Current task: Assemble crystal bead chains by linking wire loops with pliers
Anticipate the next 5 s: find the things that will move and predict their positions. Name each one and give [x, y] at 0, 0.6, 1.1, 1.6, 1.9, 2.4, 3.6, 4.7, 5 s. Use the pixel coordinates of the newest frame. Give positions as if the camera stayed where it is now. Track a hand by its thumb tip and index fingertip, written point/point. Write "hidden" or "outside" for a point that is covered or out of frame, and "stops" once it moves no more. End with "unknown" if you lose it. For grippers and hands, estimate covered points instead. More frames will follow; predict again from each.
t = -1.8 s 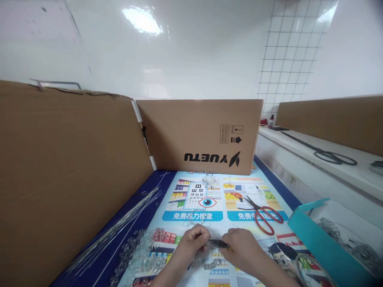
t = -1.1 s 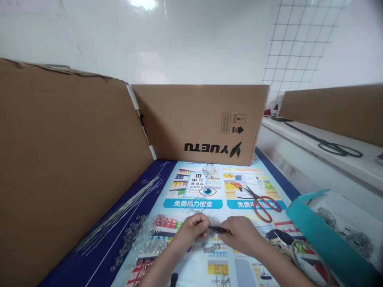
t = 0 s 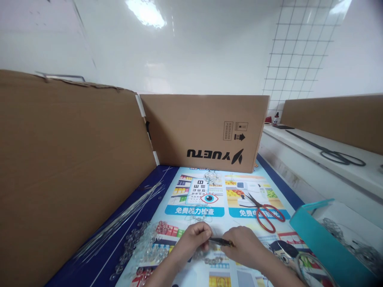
needle-nose pliers: [224, 242] [226, 230] [226, 238] [225, 240] stops
crystal bead chain: [209, 255] [209, 255] [208, 250] [209, 249] [209, 256] [209, 250] [215, 250] [214, 253] [214, 253]
right hand: [228, 247]/[231, 251] [226, 236]/[232, 241] [228, 245]/[232, 250] [229, 244]/[232, 250] [229, 245]/[232, 251] [229, 245]/[232, 249] [232, 246]/[230, 245] stops

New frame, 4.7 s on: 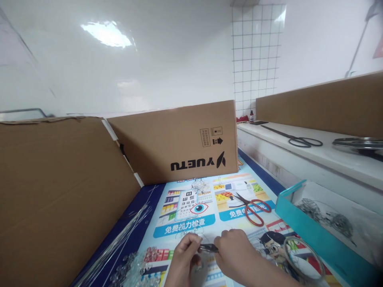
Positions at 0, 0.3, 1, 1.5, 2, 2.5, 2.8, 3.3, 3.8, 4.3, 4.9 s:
needle-nose pliers: [213, 248] [214, 247] [214, 249] [214, 252] [219, 235] [214, 232] [218, 225] [217, 224] [214, 236] [213, 240] [212, 239]
crystal bead chain: [201, 264] [201, 264] [202, 263] [202, 263] [207, 259] [213, 266] [214, 254] [213, 258] [201, 258] stops
left hand: [202, 237]/[200, 247] [202, 237]/[200, 247] [202, 238]/[202, 249] [203, 241]/[202, 252] [197, 235]/[199, 246] [206, 247]/[208, 255] [209, 247]/[211, 246] [207, 244]/[211, 252] [196, 235]/[198, 244] [198, 239]/[199, 247] [199, 238]/[199, 247]
right hand: [220, 251]/[220, 251] [220, 251]/[220, 250] [221, 252]/[221, 253] [220, 254]/[221, 257] [220, 240]/[225, 243] [211, 239]/[217, 242] [213, 229]/[216, 235] [212, 230]/[215, 234] [214, 240]/[217, 244] [217, 243]/[217, 246] [218, 242]/[217, 243]

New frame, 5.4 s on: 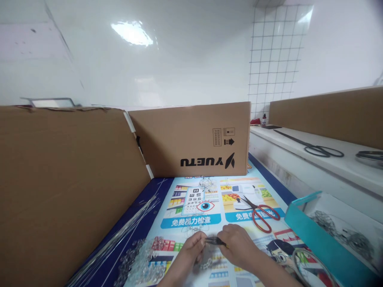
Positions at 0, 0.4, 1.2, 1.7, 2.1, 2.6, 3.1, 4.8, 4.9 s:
crystal bead chain: [207, 259] [207, 260] [210, 257] [211, 256] [211, 256] [210, 257] [209, 251] [208, 255] [211, 256]
right hand: [224, 245]/[224, 245] [223, 246]/[224, 246] [223, 246]/[223, 248] [221, 246]/[225, 251] [218, 246]/[225, 253] [220, 247]/[225, 251] [217, 248]/[223, 249] [215, 248]/[217, 247] [215, 245]/[218, 245]

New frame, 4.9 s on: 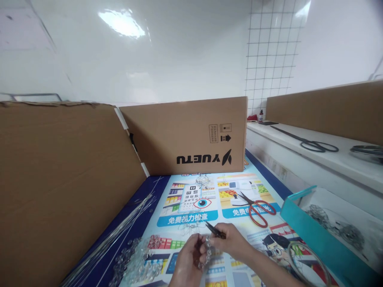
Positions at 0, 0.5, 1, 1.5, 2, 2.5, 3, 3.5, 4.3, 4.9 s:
needle-nose pliers: [217, 233] [217, 234] [219, 225] [219, 231] [219, 238] stops
crystal bead chain: [207, 252] [212, 258] [216, 252] [221, 258] [223, 264] [215, 261] [215, 267] [216, 266] [217, 268] [217, 269]
left hand: [200, 232]/[203, 239] [207, 232]/[207, 243] [212, 243]/[211, 250] [216, 252]/[216, 257] [218, 262]/[217, 265] [212, 252]/[210, 254] [207, 247]/[205, 247] [207, 249]/[204, 247] [212, 242]/[208, 249] [214, 247]/[208, 250]
right hand: [212, 242]/[214, 242] [213, 242]/[216, 243] [215, 232]/[213, 233] [215, 243]/[213, 240] [221, 254]/[213, 243] [217, 251]/[216, 247] [213, 247]/[213, 246] stops

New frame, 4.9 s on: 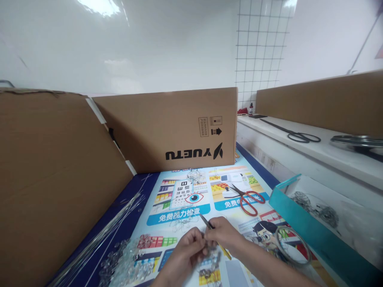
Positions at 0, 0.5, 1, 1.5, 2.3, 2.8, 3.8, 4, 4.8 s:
needle-nose pliers: [212, 228] [212, 227] [209, 228] [208, 230] [208, 236] [208, 236] [208, 238] [208, 237] [207, 240]
crystal bead chain: [210, 260] [209, 260] [209, 260] [196, 243] [195, 247] [195, 248] [194, 249] [194, 249] [193, 256]
left hand: [207, 240]/[201, 243] [206, 231]/[203, 237] [203, 228]/[200, 238] [187, 220]/[187, 231] [186, 222]/[188, 233] [186, 224]/[189, 233] [187, 225]/[190, 233] [187, 225]/[190, 234] [189, 221]/[190, 232]
right hand: [208, 238]/[207, 239] [208, 237]/[208, 238] [205, 237]/[207, 239] [207, 236]/[212, 241] [208, 244]/[214, 246] [208, 243]/[213, 245] [209, 244]/[213, 246] stops

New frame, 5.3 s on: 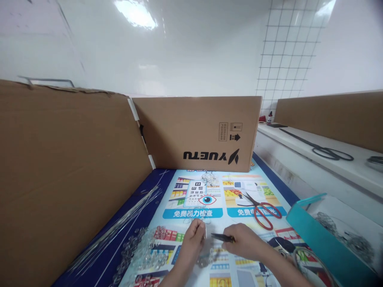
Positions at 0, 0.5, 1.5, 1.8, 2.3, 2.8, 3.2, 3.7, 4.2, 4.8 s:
needle-nose pliers: [226, 238] [220, 283] [216, 283] [219, 280] [232, 275] [232, 270] [228, 241] [226, 234] [220, 255] [222, 261]
right hand: [226, 245]/[229, 247] outside/[228, 282] outside outside outside [237, 281]/outside [226, 249]/[223, 252] [225, 237]/[221, 241] [224, 244]/[215, 249] [225, 248]/[219, 255]

